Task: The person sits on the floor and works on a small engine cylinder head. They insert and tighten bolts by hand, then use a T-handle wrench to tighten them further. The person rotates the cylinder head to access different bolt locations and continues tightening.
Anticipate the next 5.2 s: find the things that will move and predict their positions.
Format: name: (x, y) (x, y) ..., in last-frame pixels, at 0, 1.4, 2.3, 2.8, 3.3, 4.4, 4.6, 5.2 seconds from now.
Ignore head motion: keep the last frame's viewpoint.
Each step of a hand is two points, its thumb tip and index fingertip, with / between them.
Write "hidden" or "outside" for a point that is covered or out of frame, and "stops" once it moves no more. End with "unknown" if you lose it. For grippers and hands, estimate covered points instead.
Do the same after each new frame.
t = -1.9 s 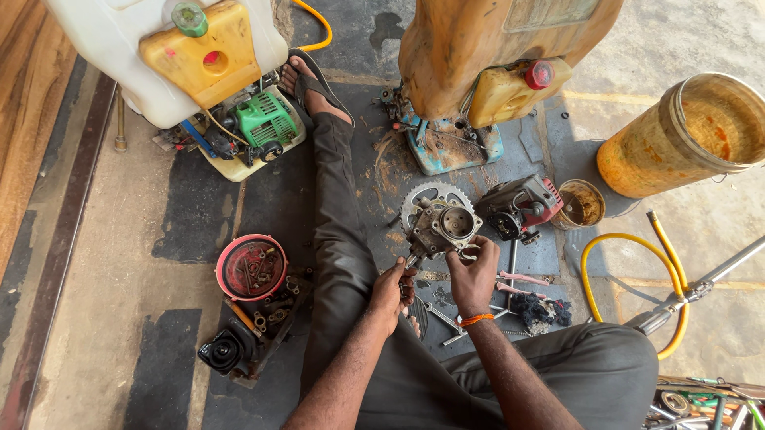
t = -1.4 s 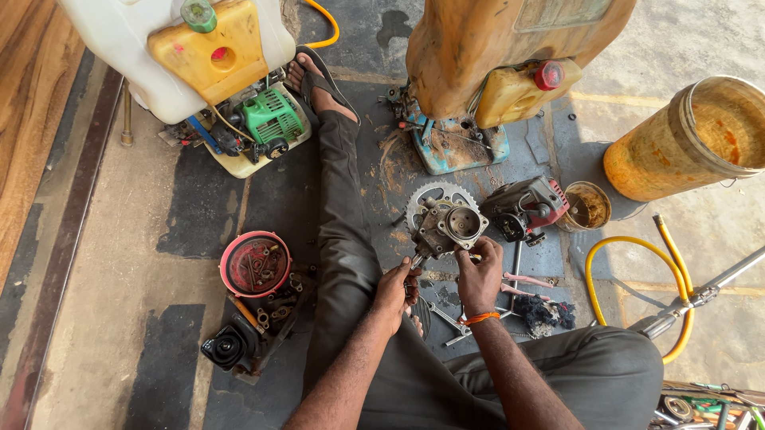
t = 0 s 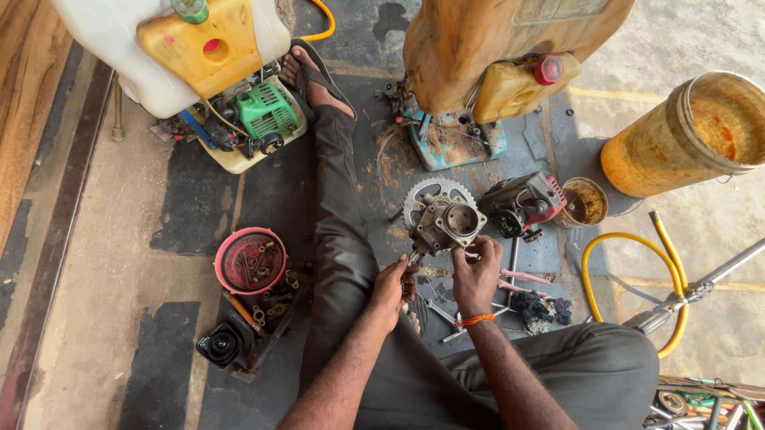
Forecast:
small steel spanner: (440, 312) (440, 312) (440, 312) (440, 312) (437, 313) (434, 271) (433, 267) (437, 265)
left hand: (404, 257)/(416, 272) (447, 214)/(434, 221) (418, 273)/(423, 285) (418, 276)/(424, 288) (418, 277)/(424, 288) (450, 214)/(430, 213) (448, 215)/(431, 220) (447, 222)/(431, 236)
right hand: (456, 244)/(469, 243) (466, 235)/(471, 241) (454, 248)/(463, 243) (493, 251)/(497, 252) (443, 325)/(452, 314) (431, 263)/(432, 269) (432, 258)/(434, 268) (447, 250)/(431, 258)

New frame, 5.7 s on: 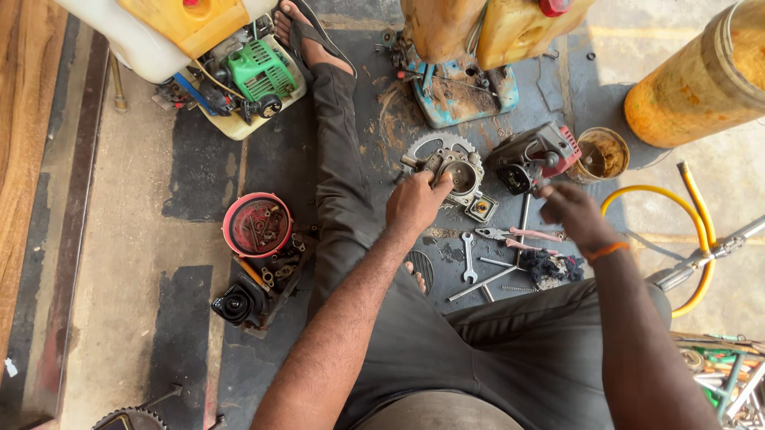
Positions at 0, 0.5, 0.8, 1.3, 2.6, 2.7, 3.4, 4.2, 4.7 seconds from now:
small steel spanner: (439, 225) (440, 227) (441, 218) (446, 212) (450, 284) stops
left hand: (450, 176)/(435, 188) (452, 177)/(437, 190) (456, 175)/(438, 182) (456, 173)/(439, 193) (422, 228)/(425, 246) (423, 227)/(426, 245) (423, 226)/(427, 246) (427, 227)/(429, 246) (429, 227)/(430, 245)
right hand: (544, 189)/(535, 191) (442, 218)/(440, 220) (446, 214)/(430, 214) (456, 210)/(437, 214) (458, 205)/(470, 207) (459, 206)/(470, 206) (457, 206)/(469, 202) (460, 207)/(474, 201) (460, 206)/(475, 197)

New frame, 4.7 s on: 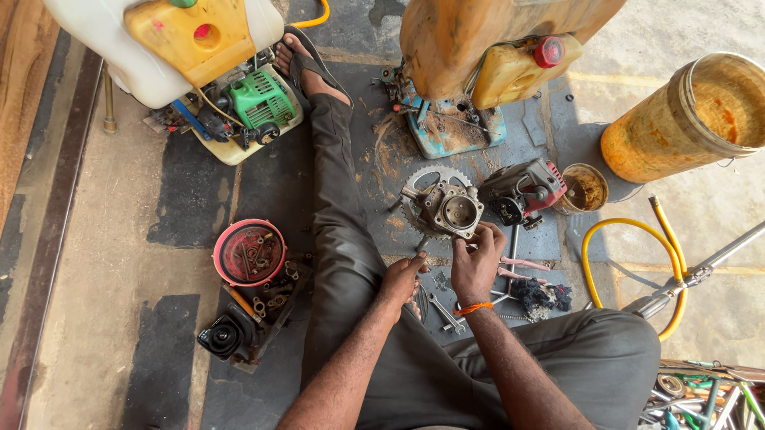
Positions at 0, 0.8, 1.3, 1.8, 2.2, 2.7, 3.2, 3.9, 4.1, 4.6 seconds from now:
grey metal cylinder head: (453, 210) (450, 210) (450, 210) (450, 210) (449, 210) (449, 210) (450, 211) (445, 210) (443, 213) (437, 206)
left hand: (424, 256)/(424, 274) (424, 257)/(423, 275) (424, 257)/(424, 275) (425, 256)/(424, 275) (425, 257)/(423, 276) (425, 257)/(423, 276) (415, 252)/(430, 269) (446, 219)/(432, 236) (436, 208)/(420, 228) (430, 192)/(413, 209)
right hand: (456, 236)/(469, 227) (456, 237)/(469, 229) (454, 236)/(467, 230) (456, 238)/(468, 231) (452, 238)/(467, 233) (452, 236)/(467, 235) (462, 241)/(474, 236) (470, 221)/(471, 209) (462, 234)/(467, 223) (449, 227)/(455, 216)

